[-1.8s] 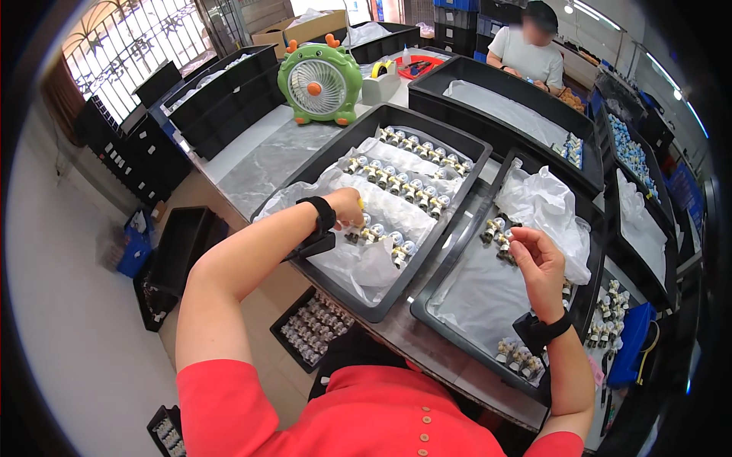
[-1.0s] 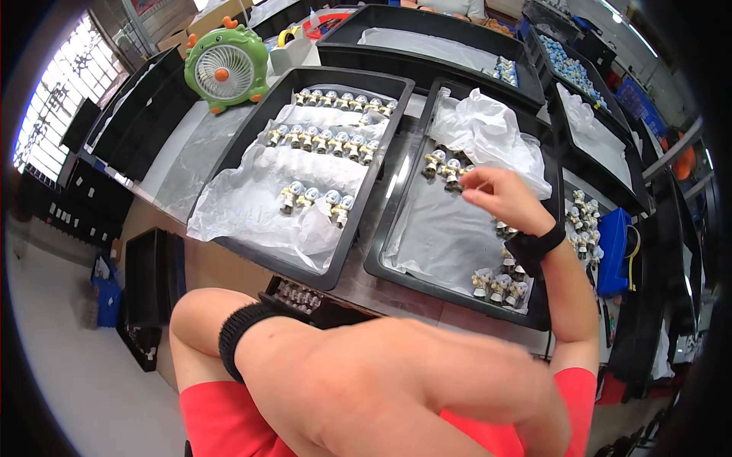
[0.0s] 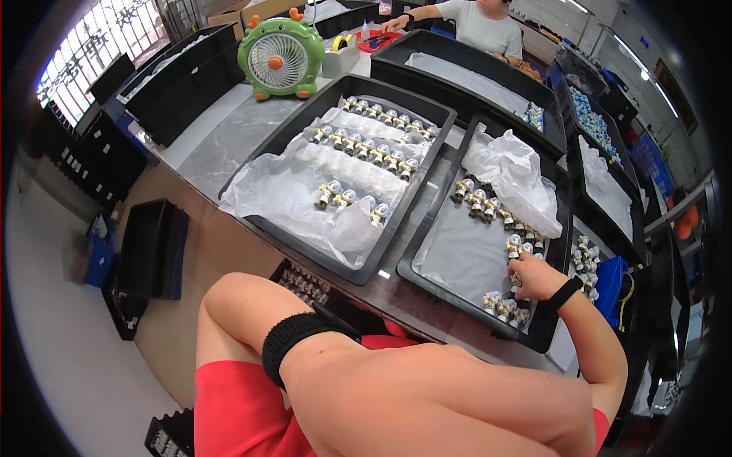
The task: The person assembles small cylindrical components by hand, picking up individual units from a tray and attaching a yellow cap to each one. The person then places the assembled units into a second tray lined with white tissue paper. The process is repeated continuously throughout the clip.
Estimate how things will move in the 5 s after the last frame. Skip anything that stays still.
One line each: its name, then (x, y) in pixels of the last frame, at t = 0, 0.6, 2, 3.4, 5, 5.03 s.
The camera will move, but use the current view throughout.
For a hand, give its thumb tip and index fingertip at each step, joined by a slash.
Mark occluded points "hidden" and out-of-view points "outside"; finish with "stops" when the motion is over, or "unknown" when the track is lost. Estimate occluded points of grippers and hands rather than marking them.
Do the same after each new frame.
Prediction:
white-haired figurine: (516, 280) (491, 227) (482, 192) (473, 199) (471, 203) (471, 204)
left hand: outside outside/(564, 450) (333, 270)/(524, 173) (466, 192)/(475, 185) stops
right hand: (519, 297)/(512, 276) (490, 235)/(493, 219) (484, 202)/(492, 188) (472, 222)/(481, 175) (459, 229)/(481, 180) (459, 229)/(481, 180)

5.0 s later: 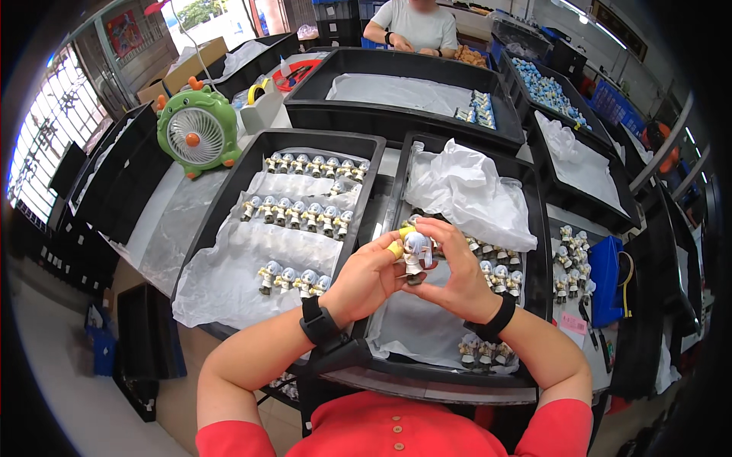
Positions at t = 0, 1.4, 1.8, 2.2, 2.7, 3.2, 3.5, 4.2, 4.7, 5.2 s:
white-haired figurine: (415, 256) (420, 248) (419, 248) (423, 251) (416, 262) (418, 260) (419, 258) (417, 258) (415, 253) (352, 223)
left hand: (400, 241)/(422, 231) (396, 236)/(413, 230) (397, 237)/(413, 230) (406, 245)/(415, 232) (424, 267)/(437, 242) (405, 238)/(437, 241) (402, 235)/(435, 238) (400, 235)/(432, 235) (401, 236)/(430, 233) (366, 214)/(368, 204)
right hand: (409, 287)/(419, 226) (413, 283)/(421, 220) (412, 283)/(421, 220) (417, 280)/(429, 219) (411, 289)/(426, 226) (410, 298)/(434, 211) (408, 297)/(431, 212) (407, 298)/(425, 217) (411, 290)/(418, 224) (428, 267)/(436, 212)

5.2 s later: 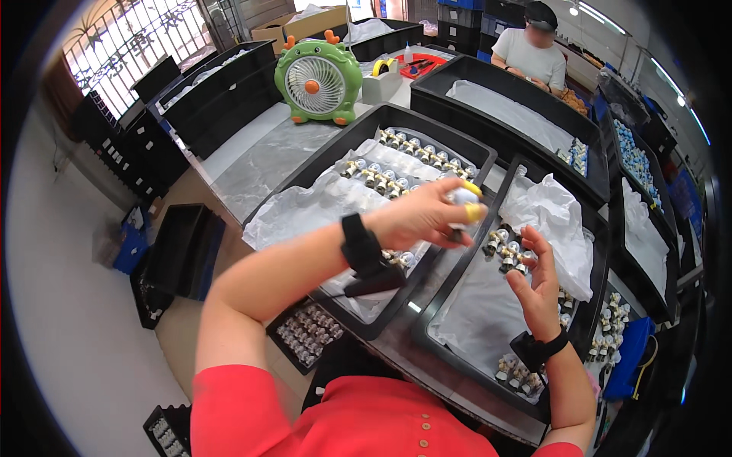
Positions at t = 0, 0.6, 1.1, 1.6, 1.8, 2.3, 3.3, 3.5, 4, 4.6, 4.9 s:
white-haired figurine: (461, 210) (333, 223) (336, 217) (332, 225) (334, 225) stops
white-haired figurine: hidden hidden hidden hidden hidden hidden (516, 247) (508, 255) (501, 261) stops
left hand: (476, 207)/(475, 200) (342, 226)/(333, 211) (351, 228)/(334, 207) (336, 226)/(324, 222) (338, 224)/(329, 221) (332, 219)/(328, 215) (503, 234)/(514, 229) (501, 242)/(513, 233) (504, 270)/(508, 240) (502, 267)/(509, 238) (494, 255)/(511, 237)
right hand: (507, 275)/(526, 229) (511, 268)/(523, 232) (512, 268)/(515, 246) (510, 268)/(510, 251) (509, 269)/(508, 253) (521, 271)/(519, 258) (509, 275)/(529, 222) (503, 276)/(520, 231) (495, 287)/(521, 233) (494, 287)/(529, 231) (491, 291)/(536, 228)

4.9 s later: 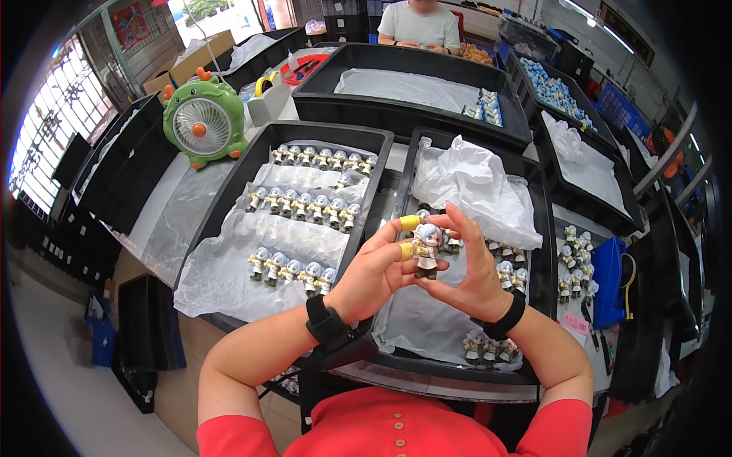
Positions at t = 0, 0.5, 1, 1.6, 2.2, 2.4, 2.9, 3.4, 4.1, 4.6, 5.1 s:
left hand: (412, 247)/(427, 219) (410, 243)/(418, 220) (417, 243)/(430, 234) (427, 251)/(444, 237) (413, 235)/(439, 226) (409, 231)/(439, 226) (408, 229)/(437, 227) (404, 226)/(433, 223) (406, 229)/(435, 221) stops
right hand: (424, 281)/(448, 204) (428, 277)/(448, 203) (424, 279)/(449, 208) (417, 287)/(443, 205) (422, 283)/(439, 206) (420, 284)/(435, 209) (418, 285)/(429, 218) (427, 277)/(436, 218) stops

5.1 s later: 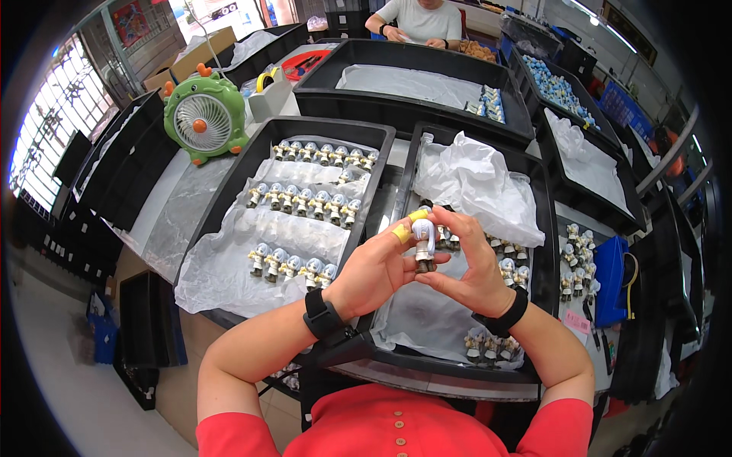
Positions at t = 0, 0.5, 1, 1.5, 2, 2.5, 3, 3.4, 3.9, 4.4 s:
white-haired figurine: (423, 243) (405, 240) (232, 251) (244, 252) stops
white-haired figurine: (475, 343) (475, 343) (475, 343) (475, 343) (473, 340) (449, 288) (429, 249) (425, 241) stops
left hand: (405, 221)/(432, 213) (421, 237)/(427, 212) (242, 248)/(239, 230) (249, 247)/(249, 233) (241, 238)/(242, 233) (422, 270)/(433, 235) (425, 263)/(432, 221) (417, 251)/(422, 215) (413, 242)/(424, 216) (412, 237)/(424, 219)
right hand: (424, 278)/(435, 209) (435, 270)/(435, 215) (445, 258)/(443, 217) (450, 246)/(447, 219) (486, 343)/(475, 320) (455, 282)/(449, 260) (439, 254)/(431, 219) (432, 275)/(430, 215) (426, 276)/(432, 211) (427, 274)/(438, 209)

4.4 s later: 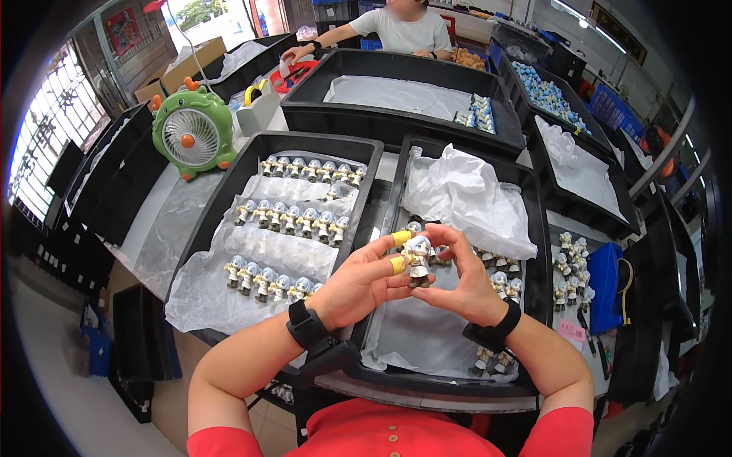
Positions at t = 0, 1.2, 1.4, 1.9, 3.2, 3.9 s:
left hand: (403, 257)/(416, 237) (422, 275)/(435, 250) (407, 254)/(432, 250) (401, 247)/(428, 243) (396, 243)/(412, 225) (391, 248)/(404, 221)
right hand: (418, 293)/(429, 227) (413, 292)/(425, 232) (412, 298)/(423, 235) (414, 297)/(430, 231) (425, 283)/(435, 242) (428, 276)/(436, 255)

